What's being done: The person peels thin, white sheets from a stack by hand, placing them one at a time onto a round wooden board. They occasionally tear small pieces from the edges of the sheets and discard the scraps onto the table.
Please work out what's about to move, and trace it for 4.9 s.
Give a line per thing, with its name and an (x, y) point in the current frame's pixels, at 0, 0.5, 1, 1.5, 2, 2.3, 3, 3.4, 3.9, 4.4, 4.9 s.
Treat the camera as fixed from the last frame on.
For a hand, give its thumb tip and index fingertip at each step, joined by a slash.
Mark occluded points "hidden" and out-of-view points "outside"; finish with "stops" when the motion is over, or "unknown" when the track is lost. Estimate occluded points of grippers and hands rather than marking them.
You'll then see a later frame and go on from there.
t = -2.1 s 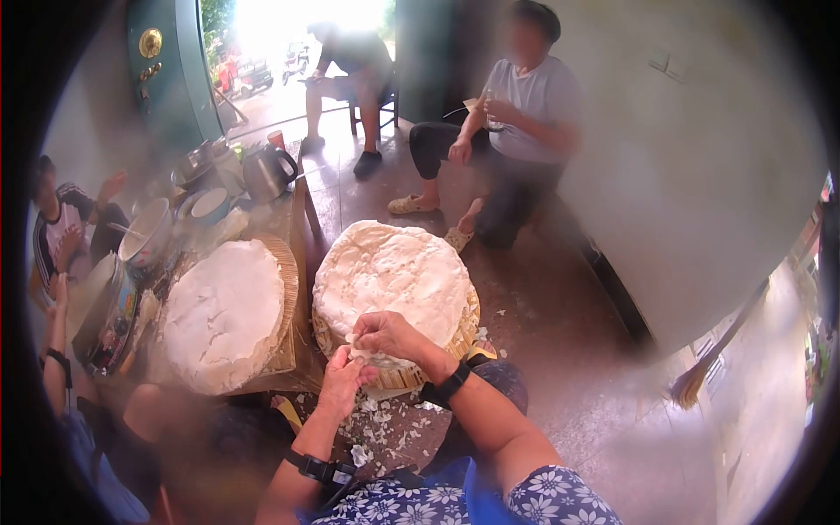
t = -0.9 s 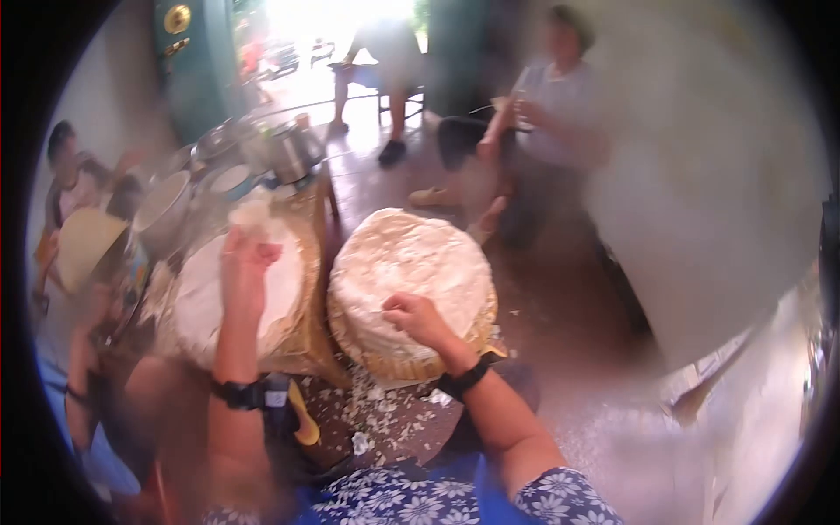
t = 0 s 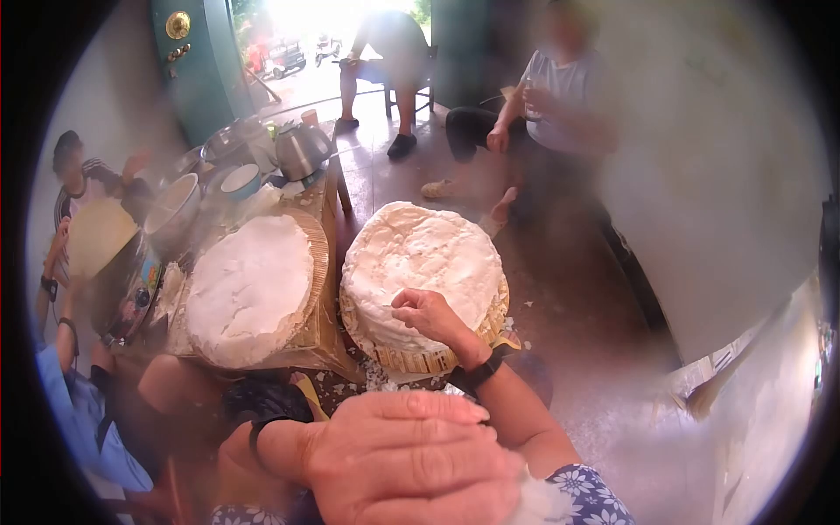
wrinkled round white sheet: (421, 269) (421, 269) (421, 269) (421, 269) (421, 269) (421, 269) (419, 272) (421, 265) (422, 272) (417, 270) (394, 270)
left hand: (486, 496)/(508, 479) outside outside outside (361, 315)/(357, 295) (354, 317)/(348, 304) (354, 297)/(353, 290) (373, 274)/(371, 264) (381, 312)/(371, 301) (199, 310)/(190, 300) (183, 328)/(173, 321)
right hand: (398, 313)/(398, 311) (397, 313)/(398, 311) (398, 311)/(398, 309) (388, 311)/(383, 298) (459, 253)/(456, 250) (500, 254)/(496, 254) (503, 265)/(501, 263) (503, 260)/(503, 267) (501, 258)/(501, 260) (466, 254)/(466, 253) (334, 263)/(333, 262)

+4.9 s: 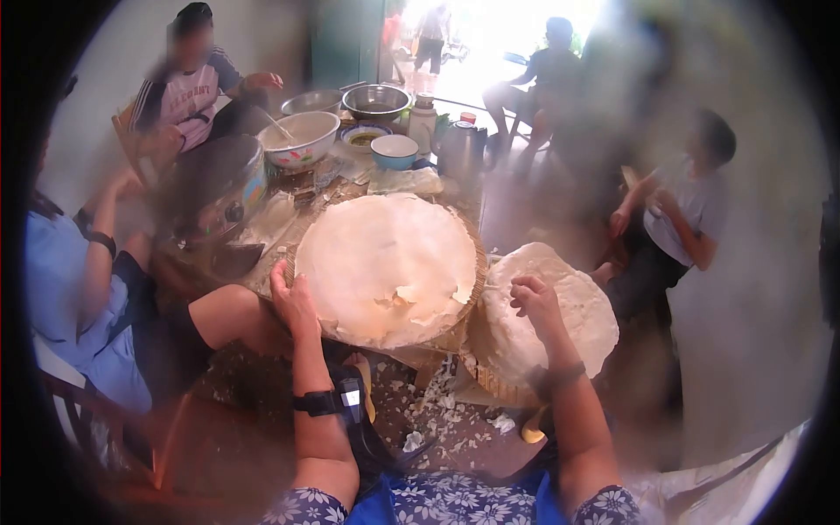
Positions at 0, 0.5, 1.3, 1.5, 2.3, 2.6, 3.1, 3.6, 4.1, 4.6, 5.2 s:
right hand: (518, 287)/(513, 284) (491, 277)/(488, 274) (470, 281)/(474, 274) (471, 279)/(475, 274) (473, 276)/(475, 280) (471, 280)/(475, 282) (471, 270)/(475, 266) outside outside (458, 458)/(429, 438) (610, 317)/(607, 318)

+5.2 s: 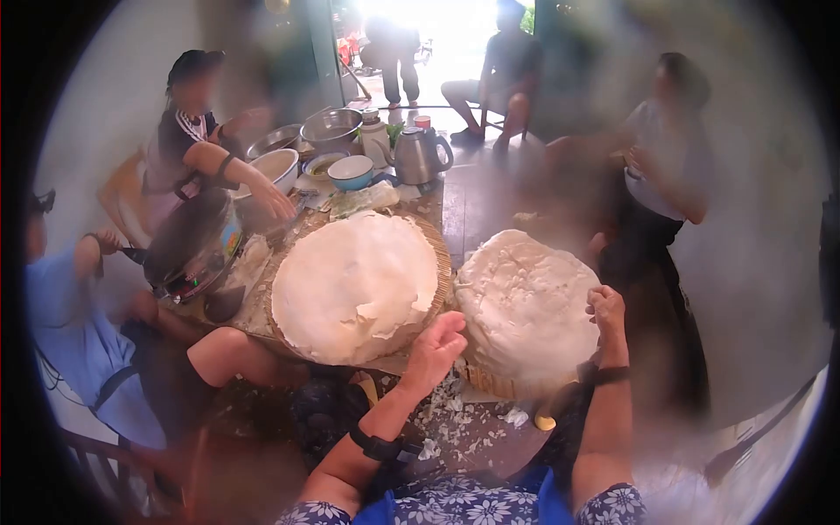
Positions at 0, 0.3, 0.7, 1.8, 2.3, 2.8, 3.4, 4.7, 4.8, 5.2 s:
wrinkled round white sheet: (528, 304) (531, 305) (534, 305) (545, 313) (547, 296) (425, 267) (352, 290) (359, 285) stops
left hand: (461, 341)/(459, 319) (472, 345)/(458, 326) (478, 339)/(468, 324) (495, 333)/(489, 321) (498, 322)/(491, 298) (347, 300)/(334, 276) (284, 312)/(267, 299) (386, 333)/(381, 308) (394, 335)/(389, 312) (415, 333)/(413, 313)
right hand: (590, 294)/(588, 295) (610, 304)/(610, 304) (608, 315)/(608, 312) (608, 302)/(605, 288) (615, 294)/(612, 277) (516, 275)/(509, 260) (418, 286)/(414, 283) (481, 304)/(483, 300) (518, 303)/(521, 301) (584, 299)/(587, 298)

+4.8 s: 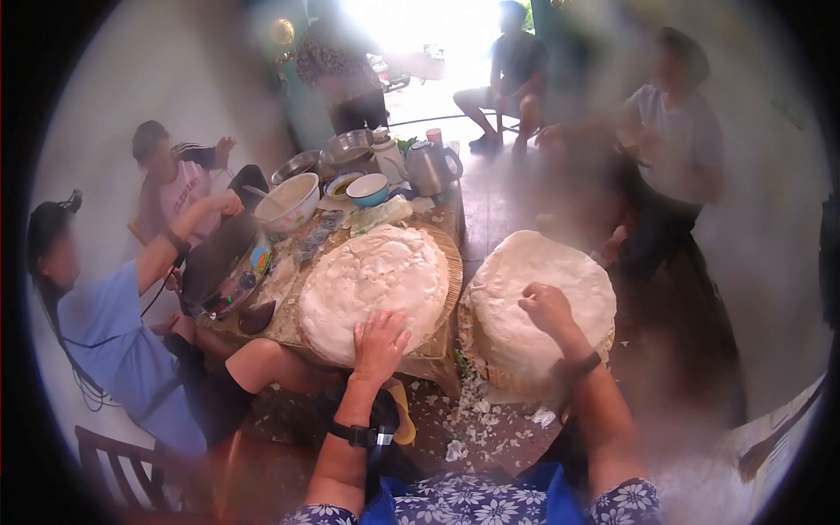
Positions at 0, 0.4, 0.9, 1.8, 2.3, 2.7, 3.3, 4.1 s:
smooth round white sheet: (542, 304) (542, 304) (542, 297) (530, 292) stops
left hand: (406, 336)/(401, 314) (423, 333)/(420, 314) (513, 386)/(521, 376) (493, 369)/(499, 358) (486, 345)/(476, 328) (485, 341)/(474, 328) (484, 337)/(483, 326) (480, 331)/(479, 318)
right hand: (524, 300)/(527, 298) (593, 292)/(597, 291) (596, 299)/(601, 297) (603, 295)/(608, 295) (608, 309)/(613, 306) (610, 309)/(615, 304) stops

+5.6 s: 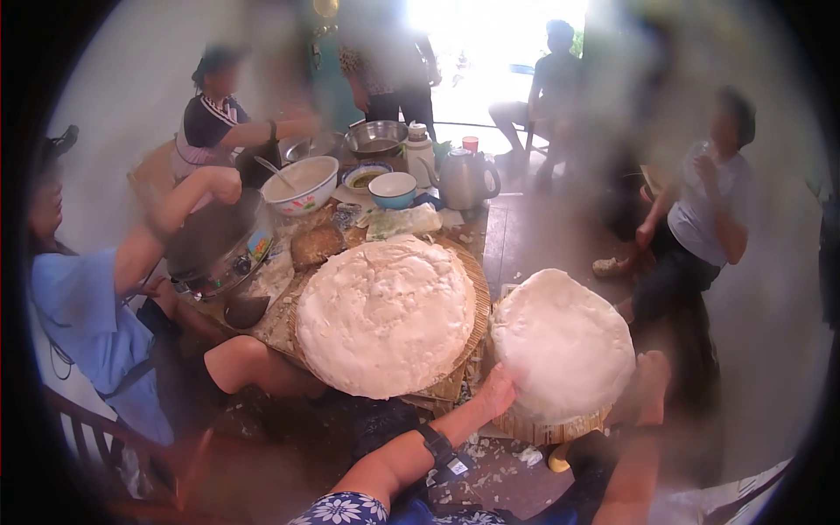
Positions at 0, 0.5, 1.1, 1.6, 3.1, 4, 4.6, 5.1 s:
smooth round white sheet: (563, 344) (573, 333) (562, 336) (565, 345) (385, 318) stops
left hand: (526, 369)/(528, 357) (521, 367)/(527, 363) (519, 363)/(519, 347) (524, 369)/(524, 354) (303, 354)/(292, 344) (318, 342)/(296, 324) (413, 346)/(403, 315) (455, 363)/(452, 337)
right hand: (642, 357)/(647, 356) (464, 286)/(459, 256) (637, 357)/(634, 362) (633, 348)/(632, 345) (458, 294)/(463, 286) (474, 316)/(478, 300) (606, 346)/(607, 343) (625, 355)/(627, 351)

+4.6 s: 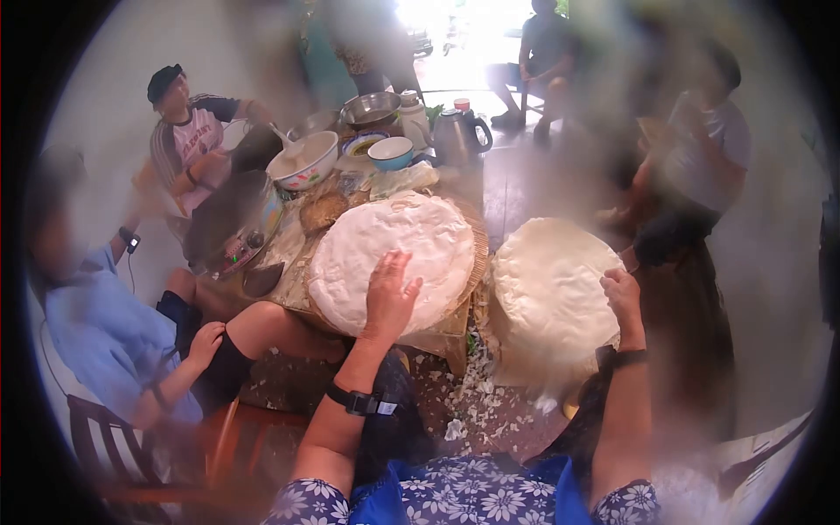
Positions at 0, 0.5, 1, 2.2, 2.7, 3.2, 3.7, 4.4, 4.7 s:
left hand: (416, 282)/(404, 253) (458, 298)/(453, 274) (515, 336)/(516, 318) (509, 324)/(505, 307) (509, 327)/(500, 308) (510, 330)/(503, 313) (506, 330)/(495, 311) (505, 334)/(498, 316) (506, 339)/(506, 324)
right hand: (603, 280)/(605, 277) (624, 289)/(626, 287) (634, 304)/(634, 304) (627, 295)/(630, 288) (620, 303)/(624, 294) (609, 290)/(613, 283) (600, 291)/(604, 284) (573, 296)/(576, 285) (566, 295)/(569, 284)

